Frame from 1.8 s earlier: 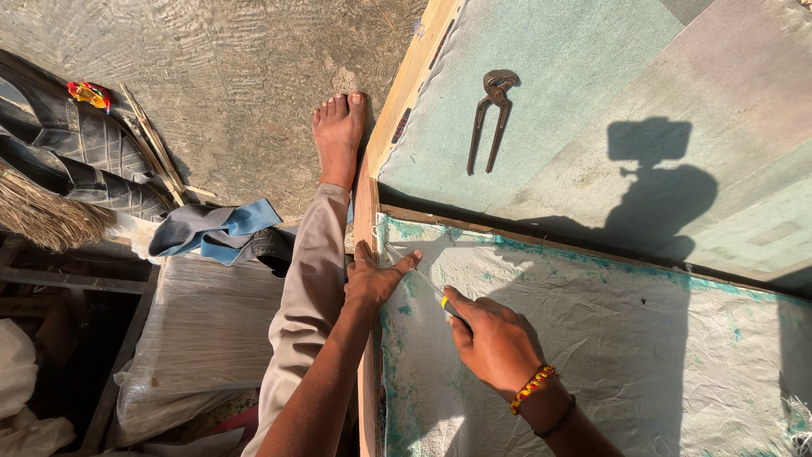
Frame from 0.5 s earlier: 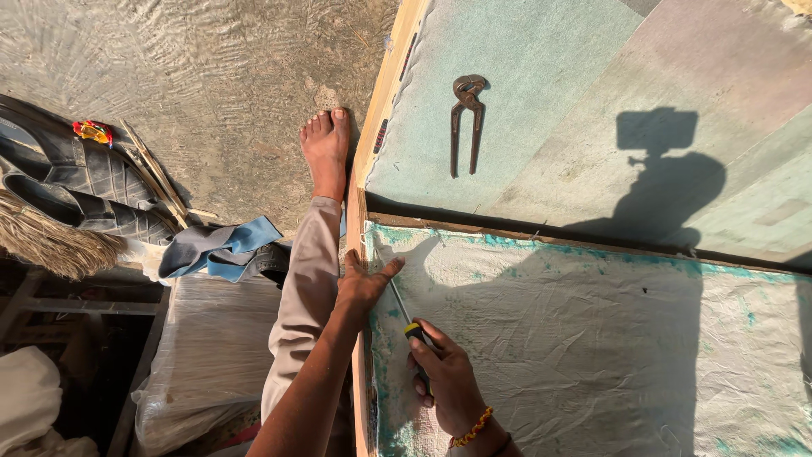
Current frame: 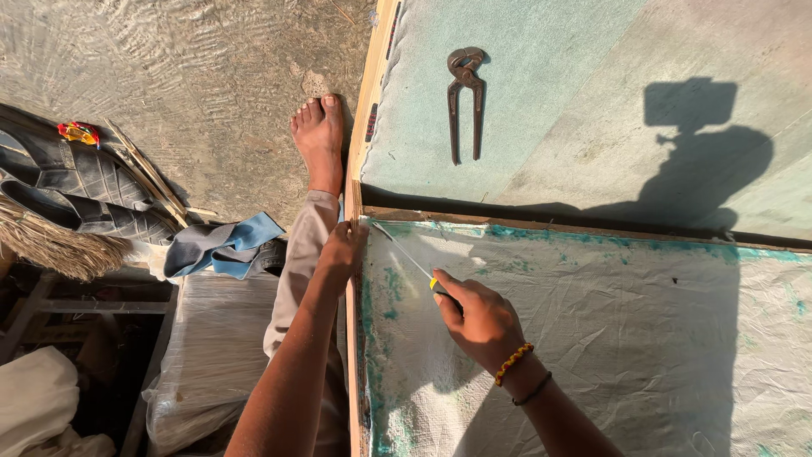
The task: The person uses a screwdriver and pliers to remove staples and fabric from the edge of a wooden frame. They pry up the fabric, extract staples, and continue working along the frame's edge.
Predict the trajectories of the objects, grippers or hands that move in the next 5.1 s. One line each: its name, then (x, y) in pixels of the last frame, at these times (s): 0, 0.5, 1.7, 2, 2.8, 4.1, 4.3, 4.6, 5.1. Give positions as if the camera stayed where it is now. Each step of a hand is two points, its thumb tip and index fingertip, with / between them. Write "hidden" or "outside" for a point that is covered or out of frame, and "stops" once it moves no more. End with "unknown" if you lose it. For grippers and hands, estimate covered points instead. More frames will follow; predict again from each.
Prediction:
screwdriver with black and yellow handle: (428, 275) (421, 246) (407, 286) (410, 280) (390, 250) (414, 274) (417, 275) (412, 272) (433, 260)
left hand: (364, 226)/(355, 228) (393, 229)/(344, 232) (392, 230)/(359, 230) (397, 227)/(349, 228) (393, 220)/(349, 230) (389, 226)/(349, 229) (388, 225)/(348, 228) (387, 223)/(347, 229) (361, 212)/(345, 224)
right hand: (440, 299)/(437, 271) (442, 267)/(425, 244) (425, 303)/(415, 294) (433, 301)/(428, 271) (431, 283)/(417, 252) (434, 296)/(424, 270) (434, 290)/(425, 262) (426, 292)/(423, 265) (450, 281)/(454, 246)

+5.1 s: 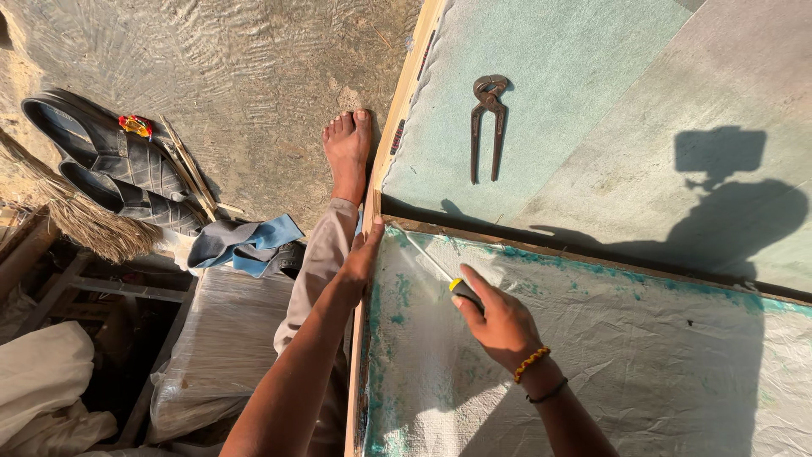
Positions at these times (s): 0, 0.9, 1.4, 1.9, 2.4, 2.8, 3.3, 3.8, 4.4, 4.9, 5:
screwdriver with black and yellow handle: (447, 275) (537, 126) (516, 161) stops
rusty metal pincer pliers: (488, 122) (493, 121) (431, 213) (407, 230) (446, 250) (436, 217) (417, 226) (417, 229) (474, 213) (418, 249) (407, 251)
left hand: (380, 226)/(363, 236) (351, 130)/(340, 123) (356, 144)/(350, 134) (359, 153)/(349, 146) (359, 148)/(346, 135) (364, 146)/(354, 134) (365, 148)/(359, 134) (362, 148)/(353, 132) (357, 138)/(352, 124) stops
right hand: (460, 301)/(467, 267) (463, 142)/(515, 121) (452, 212)/(458, 203) (439, 223)/(445, 214) (452, 248)/(466, 251) (467, 213)/(449, 199) (448, 217)/(425, 202) (441, 212)/(430, 206) (484, 210)/(490, 204) (446, 237)/(419, 218) (438, 239)/(410, 220)

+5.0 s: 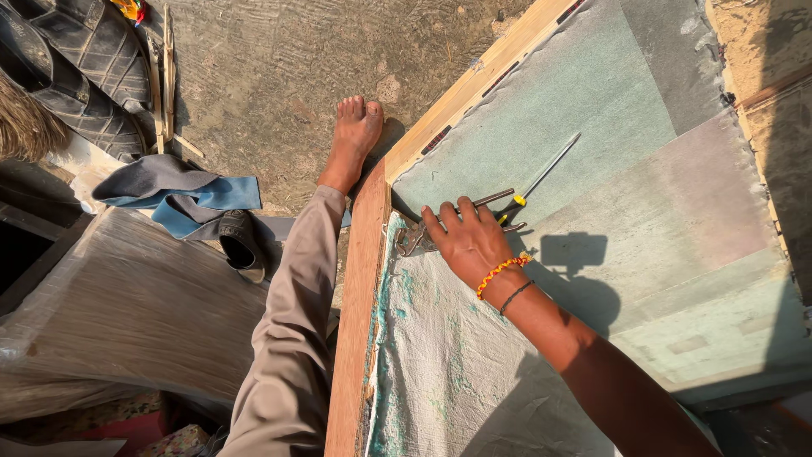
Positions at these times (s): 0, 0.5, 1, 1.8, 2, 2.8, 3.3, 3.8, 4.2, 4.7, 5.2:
rusty metal pincer pliers: (448, 230) (445, 228) (470, 207) (443, 238) (442, 238) (464, 217) (508, 231) (518, 231) (493, 221) (501, 221) (493, 230)
left hand: (378, 115)/(377, 102) (377, 117)/(381, 101) (373, 114)/(369, 109) (378, 108)/(374, 104) (376, 114)/(377, 98) (370, 105)/(371, 93) (400, 205)/(404, 196) (432, 209)/(438, 201) (446, 217)/(441, 210) (471, 247)/(464, 251) (476, 250)/(465, 261)
right hand: (448, 233)/(428, 207) (435, 230)/(436, 215) (460, 207)/(466, 205) (437, 237)/(421, 211) (437, 238)/(424, 215) (465, 214)/(467, 206) (493, 229)/(501, 191) (511, 232)/(515, 202) (500, 234)/(507, 190) (497, 222)/(499, 218) (494, 219)/(489, 228)

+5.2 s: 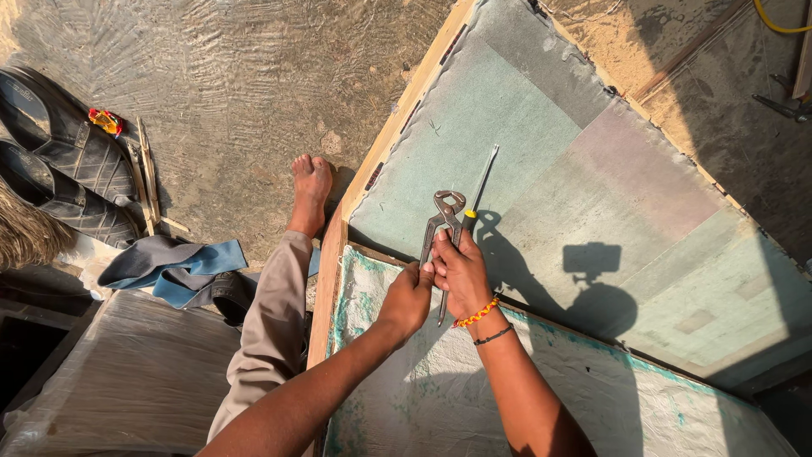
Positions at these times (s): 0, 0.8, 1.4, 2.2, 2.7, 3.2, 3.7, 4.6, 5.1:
rusty metal pincer pliers: (443, 244) (436, 271) (413, 289) (409, 280) (456, 241) (410, 304) (410, 301) (390, 332) (401, 296)
left hand: (429, 262)/(429, 277) (431, 181)/(424, 194) (326, 200)/(322, 195) (339, 173)/(337, 161) (332, 170)/(325, 157) outside outside outside outside
right hand: (440, 234)/(439, 243) (437, 269)/(431, 272) (428, 297)/(413, 282) (406, 284)/(387, 266) (442, 239)/(448, 244) (401, 310)/(377, 289) (396, 299)/(396, 293) (383, 335)/(360, 319) (402, 305)/(393, 284)

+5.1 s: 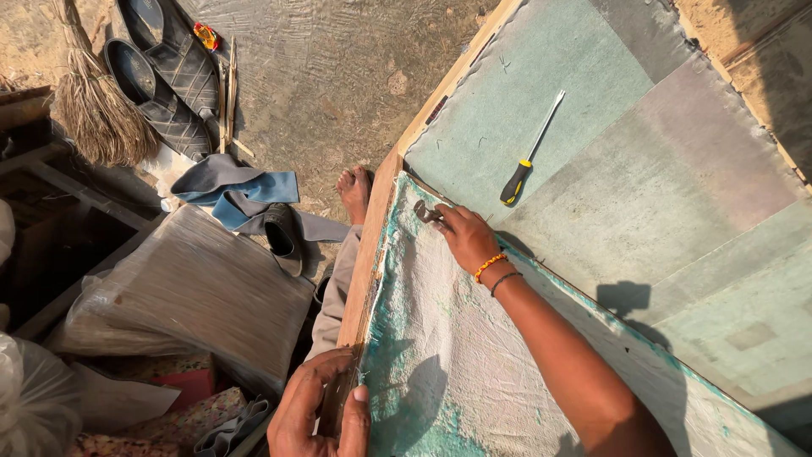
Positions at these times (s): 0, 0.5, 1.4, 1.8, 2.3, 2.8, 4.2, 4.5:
rusty metal pincer pliers: (441, 221) (446, 242) (468, 263) (462, 264) (451, 259) (465, 251) (460, 280) (450, 271)
left hand: (353, 391)/(344, 371) (393, 389)/(374, 342) (384, 275)/(364, 275) (386, 298)/(369, 271) (385, 301)/(376, 275) (380, 296)/(372, 277) (406, 365)/(380, 287) (397, 362)/(376, 286)
right hand: (441, 231)/(436, 208) (434, 244)/(410, 218) (455, 266)/(436, 235) (441, 271)/(422, 241) (435, 257)/(436, 251) (461, 253)/(443, 226) (437, 284)/(433, 266) (446, 270)/(436, 250)

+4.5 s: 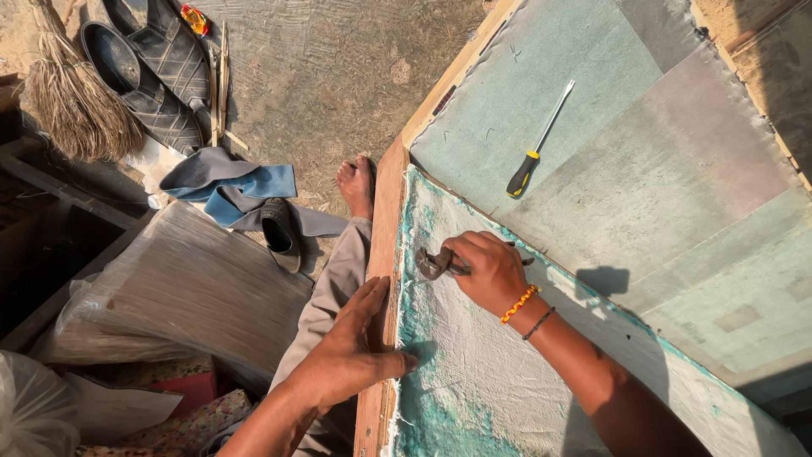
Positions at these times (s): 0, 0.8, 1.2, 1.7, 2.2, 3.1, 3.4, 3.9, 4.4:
rusty metal pincer pliers: (459, 263) (483, 294) (474, 303) (481, 282) (495, 274) (478, 303) (482, 260) (489, 333) (473, 380)
left hand: (412, 359)/(384, 280) (398, 360)/(381, 295) (402, 359)/(383, 297) (408, 310)/(398, 308) (357, 254)/(343, 241) (396, 348)/(388, 320) (402, 373)/(401, 328) (392, 413)/(403, 393) (376, 433)/(389, 422)
right hand: (455, 262)/(445, 242) (484, 295)/(453, 266) (459, 308)/(425, 280) (470, 289)/(434, 261) (488, 284)/(445, 250) (470, 302)/(449, 284) (482, 266)/(470, 245) (508, 358)/(486, 319) (471, 406)/(456, 374)

